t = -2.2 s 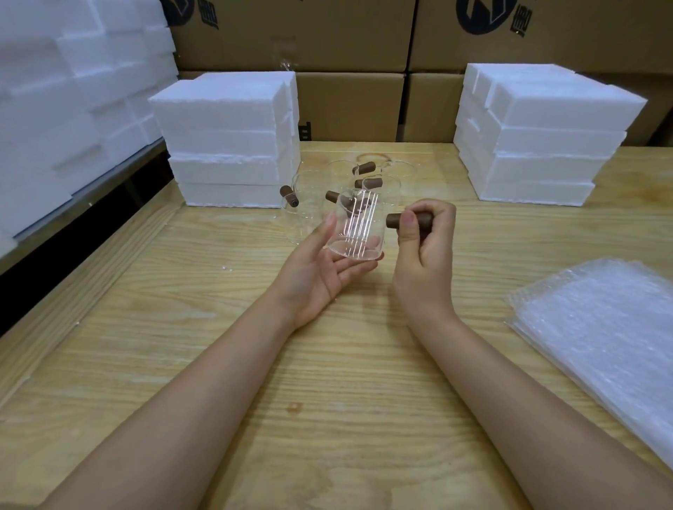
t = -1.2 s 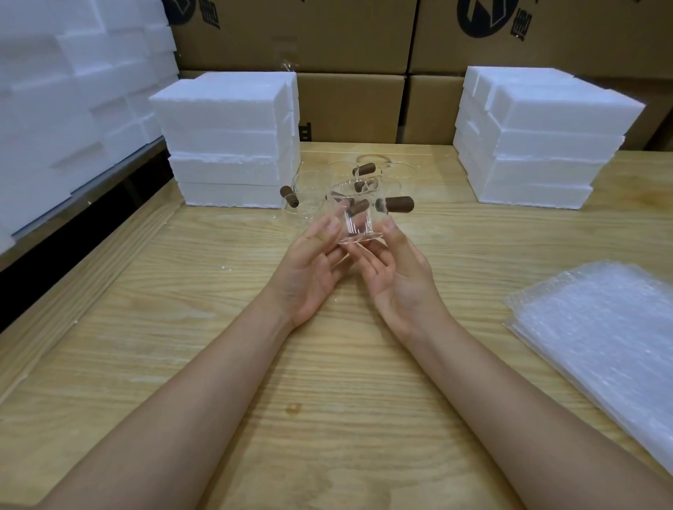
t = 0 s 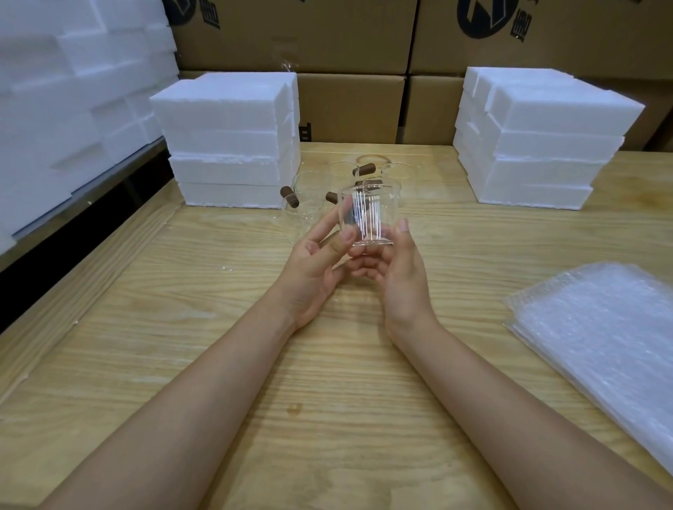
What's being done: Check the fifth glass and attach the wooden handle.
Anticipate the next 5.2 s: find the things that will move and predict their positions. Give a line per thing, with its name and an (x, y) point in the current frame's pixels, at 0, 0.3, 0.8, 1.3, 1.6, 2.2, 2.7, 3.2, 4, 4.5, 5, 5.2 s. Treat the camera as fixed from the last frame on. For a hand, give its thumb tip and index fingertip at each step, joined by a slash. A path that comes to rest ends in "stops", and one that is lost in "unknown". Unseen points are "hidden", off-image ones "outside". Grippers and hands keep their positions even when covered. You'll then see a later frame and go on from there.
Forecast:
clear glass cup with wooden handle: (370, 215) (370, 217) (387, 213) (377, 218) (377, 222) (371, 224) (367, 231) (356, 233) (377, 249) (349, 250) (338, 244) (342, 231)
left hand: (369, 237)/(362, 203) (365, 241)/(354, 202) (349, 236)/(344, 225) (361, 241)/(355, 218) (366, 249)/(355, 216) (352, 229)/(366, 220) (367, 247)/(355, 216) (362, 229)/(357, 228) (394, 281)/(372, 229) (343, 221)/(384, 237) (328, 216)/(362, 223) (342, 213)/(352, 206)
right hand: (397, 219)/(358, 229) (383, 219)/(399, 208) (413, 212)/(395, 211) (408, 212)/(391, 208) (376, 219)/(408, 199) (394, 213)/(368, 214) (383, 218)/(371, 204) (426, 222)/(400, 219) (441, 215)/(425, 252) (356, 233)/(367, 228) (356, 236)/(334, 228) (393, 218)/(358, 225)

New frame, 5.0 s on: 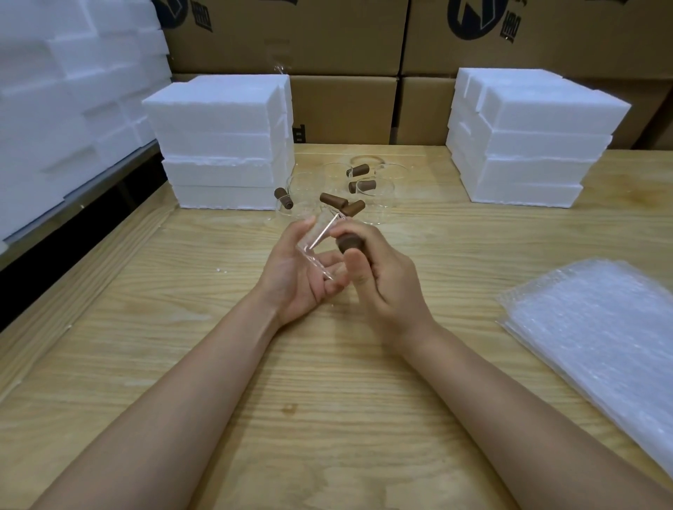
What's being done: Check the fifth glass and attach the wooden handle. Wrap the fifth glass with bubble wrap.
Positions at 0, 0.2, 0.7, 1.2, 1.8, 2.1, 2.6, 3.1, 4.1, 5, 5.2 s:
clear glass cup with wooden handle: (331, 245) (335, 232) (369, 240) (354, 247) (361, 239) (362, 241) (352, 246) (356, 244) (361, 260) (349, 255) (349, 255)
bubble wrap bag: (604, 338) (604, 338) (604, 338) (604, 338) (604, 338) (604, 338) (604, 338) (604, 338) (604, 338) (596, 330) (553, 300)
left hand: (321, 217)/(356, 224) (334, 214)/(345, 206) (384, 275)/(359, 208) (353, 265)/(344, 215) (372, 270)/(352, 208) (378, 274)/(353, 209) (375, 277)/(341, 222) (368, 272)/(347, 220) (377, 286)/(354, 235) (363, 265)/(340, 206) (361, 258)/(343, 203)
right hand: (349, 236)/(327, 228) (385, 218)/(350, 226) (433, 217)/(402, 246) (413, 220)/(399, 242) (415, 216)/(393, 238) (416, 210)/(401, 241) (397, 210)/(392, 232) (402, 217)/(398, 235) (417, 234)/(416, 264) (568, 316)/(604, 324) unknown

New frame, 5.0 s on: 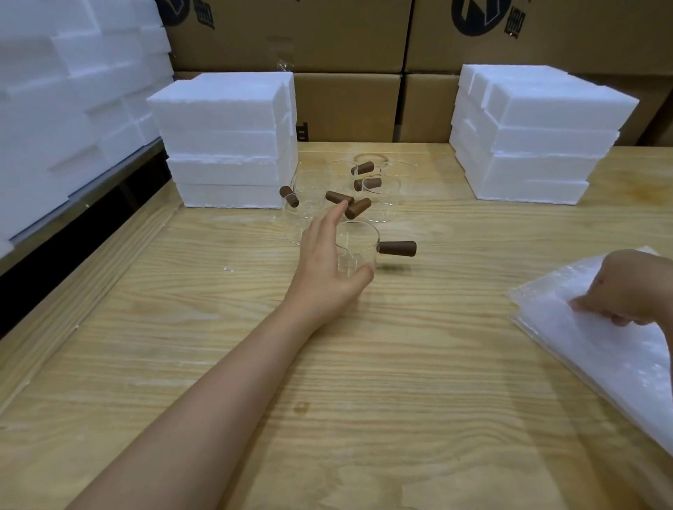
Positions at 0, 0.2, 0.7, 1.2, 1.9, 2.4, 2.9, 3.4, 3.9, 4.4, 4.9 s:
clear glass cup with wooden handle: (356, 249) (356, 249) (356, 249) (356, 249) (356, 249) (361, 261) (365, 282) (417, 200) (429, 212) (446, 208) (420, 201)
bubble wrap bag: (610, 326) (567, 297) (439, 209) (414, 223) (438, 231) (458, 188) (448, 204) (447, 234) (462, 230) (475, 219) (469, 196)
left hand: (371, 263)/(347, 203) (370, 256)/(351, 201) (371, 247)/(367, 216) (382, 249)/(387, 241) (402, 189)/(406, 171) (397, 189)/(399, 157) (375, 199)/(385, 162) (395, 222)/(398, 169) (405, 205)/(436, 154) (373, 215)/(379, 165) (432, 212)/(411, 194)

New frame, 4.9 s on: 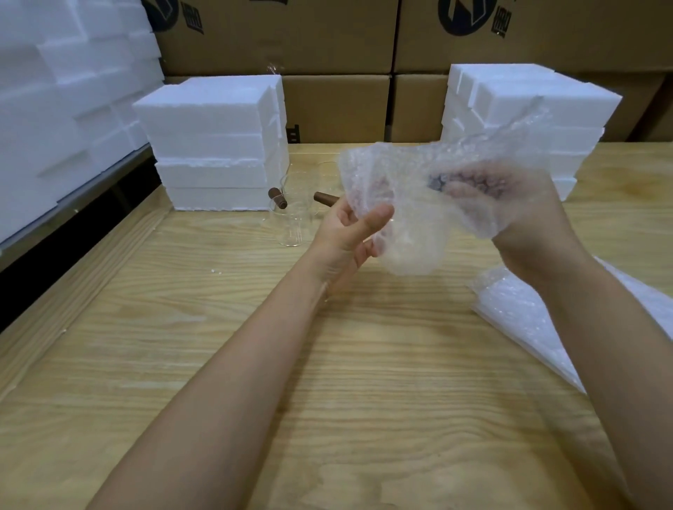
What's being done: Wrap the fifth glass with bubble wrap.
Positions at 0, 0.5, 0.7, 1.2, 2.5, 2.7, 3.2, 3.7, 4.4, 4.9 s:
clear glass cup with wooden handle: (397, 200) (376, 189) (368, 192) (351, 206) (396, 231) (396, 241) (384, 245) (404, 258) (409, 263) (412, 251)
bubble wrap bag: (436, 195) (407, 203) (398, 203) (399, 190) (447, 193) (432, 205) (419, 206) (413, 246) (411, 260) (412, 245)
left hand: (407, 211)/(393, 193) (406, 199)/(378, 183) (412, 190)/(381, 182) (393, 195)/(386, 188) (389, 239)/(395, 215) (415, 250)/(407, 227) (380, 214)/(387, 219) (395, 250)/(410, 216) (398, 244)/(418, 203) (410, 255)/(401, 206)
right hand: (440, 182)/(444, 176) (415, 228)/(414, 238) (401, 219)/(403, 222) (467, 225)/(464, 227) (450, 186)/(442, 196) (448, 188)/(448, 190) (462, 175)/(452, 188) (407, 250)/(415, 256) (406, 242)/(385, 223) (424, 239)/(411, 208)

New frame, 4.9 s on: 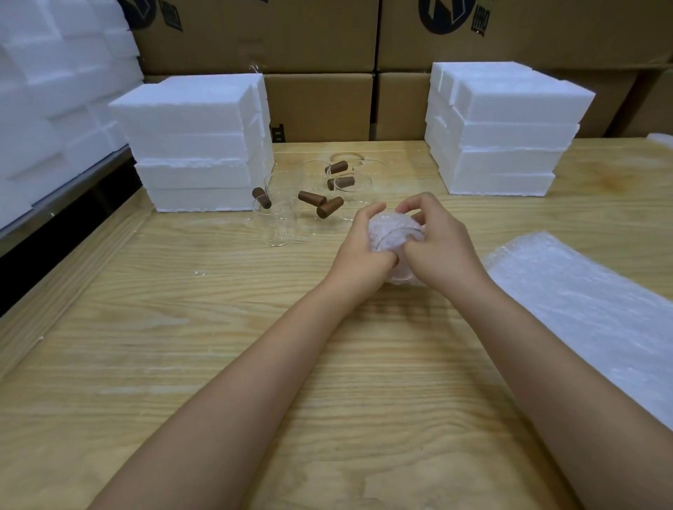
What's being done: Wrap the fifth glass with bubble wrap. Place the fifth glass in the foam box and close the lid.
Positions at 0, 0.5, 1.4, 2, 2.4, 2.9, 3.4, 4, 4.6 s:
clear glass cup with wooden handle: (395, 248) (382, 237) (402, 255) (381, 233) (384, 236) (390, 235) stops
bubble wrap bag: (395, 242) (382, 232) (404, 253) (383, 232) (385, 235) (391, 234) stops
white foam box half: (523, 98) (523, 98) (523, 98) (523, 98) (523, 98) (523, 98) (523, 98) (525, 89) (280, 91)
white foam box half: (515, 135) (515, 135) (515, 135) (515, 135) (515, 135) (515, 135) (515, 135) (510, 125) (285, 159)
left hand: (394, 252)/(384, 203) (389, 240)/(381, 205) (412, 281)/(412, 209) (360, 221)/(369, 209) (360, 244)/(367, 212) (386, 202)/(394, 164) (428, 106)/(420, 101) (449, 97)/(457, 103) (172, 96)/(194, 128)
right hand: (406, 236)/(394, 205) (388, 245)/(390, 214) (402, 241)/(400, 247) (416, 218)/(415, 216) (414, 224)/(411, 221) (497, 176)/(492, 172) (605, 97)/(597, 110) (602, 83)/(573, 94) (383, 109)/(367, 140)

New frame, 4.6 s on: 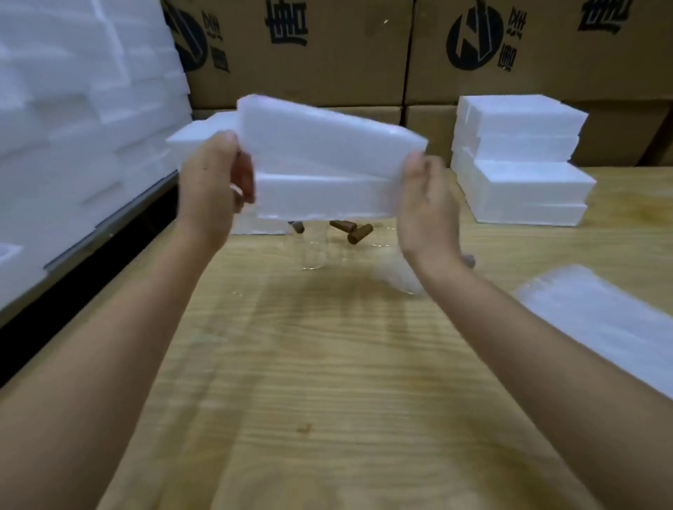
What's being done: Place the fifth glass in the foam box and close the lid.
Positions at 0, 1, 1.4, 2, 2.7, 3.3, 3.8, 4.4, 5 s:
clear glass cup with wooden handle: (403, 271) (403, 271) (403, 271) (403, 271) (408, 228) (400, 250) (401, 231) (398, 239) (388, 260)
bubble wrap bag: (401, 271) (401, 271) (401, 271) (401, 271) (408, 227) (400, 249) (401, 231) (398, 239) (389, 259)
white foam box half: (328, 137) (329, 239) (424, 320) (422, 348) stops
white foam box half: (328, 196) (231, 299) stops
left hand: (230, 139)/(247, 166) (232, 247)/(237, 255) (350, 296)/(311, 297) (367, 253)/(353, 271) (396, 247)/(397, 192) (379, 218)/(393, 225) (375, 213)/(385, 228) (379, 235)/(385, 214) (378, 233)/(387, 234)
right hand: (419, 150)/(402, 177) (449, 208)/(428, 263) (483, 285)/(528, 320) (469, 247)/(473, 234) (444, 219)/(442, 214) (433, 239)/(433, 259) (438, 210)/(441, 232) (430, 248)/(441, 246) (429, 253)/(439, 255)

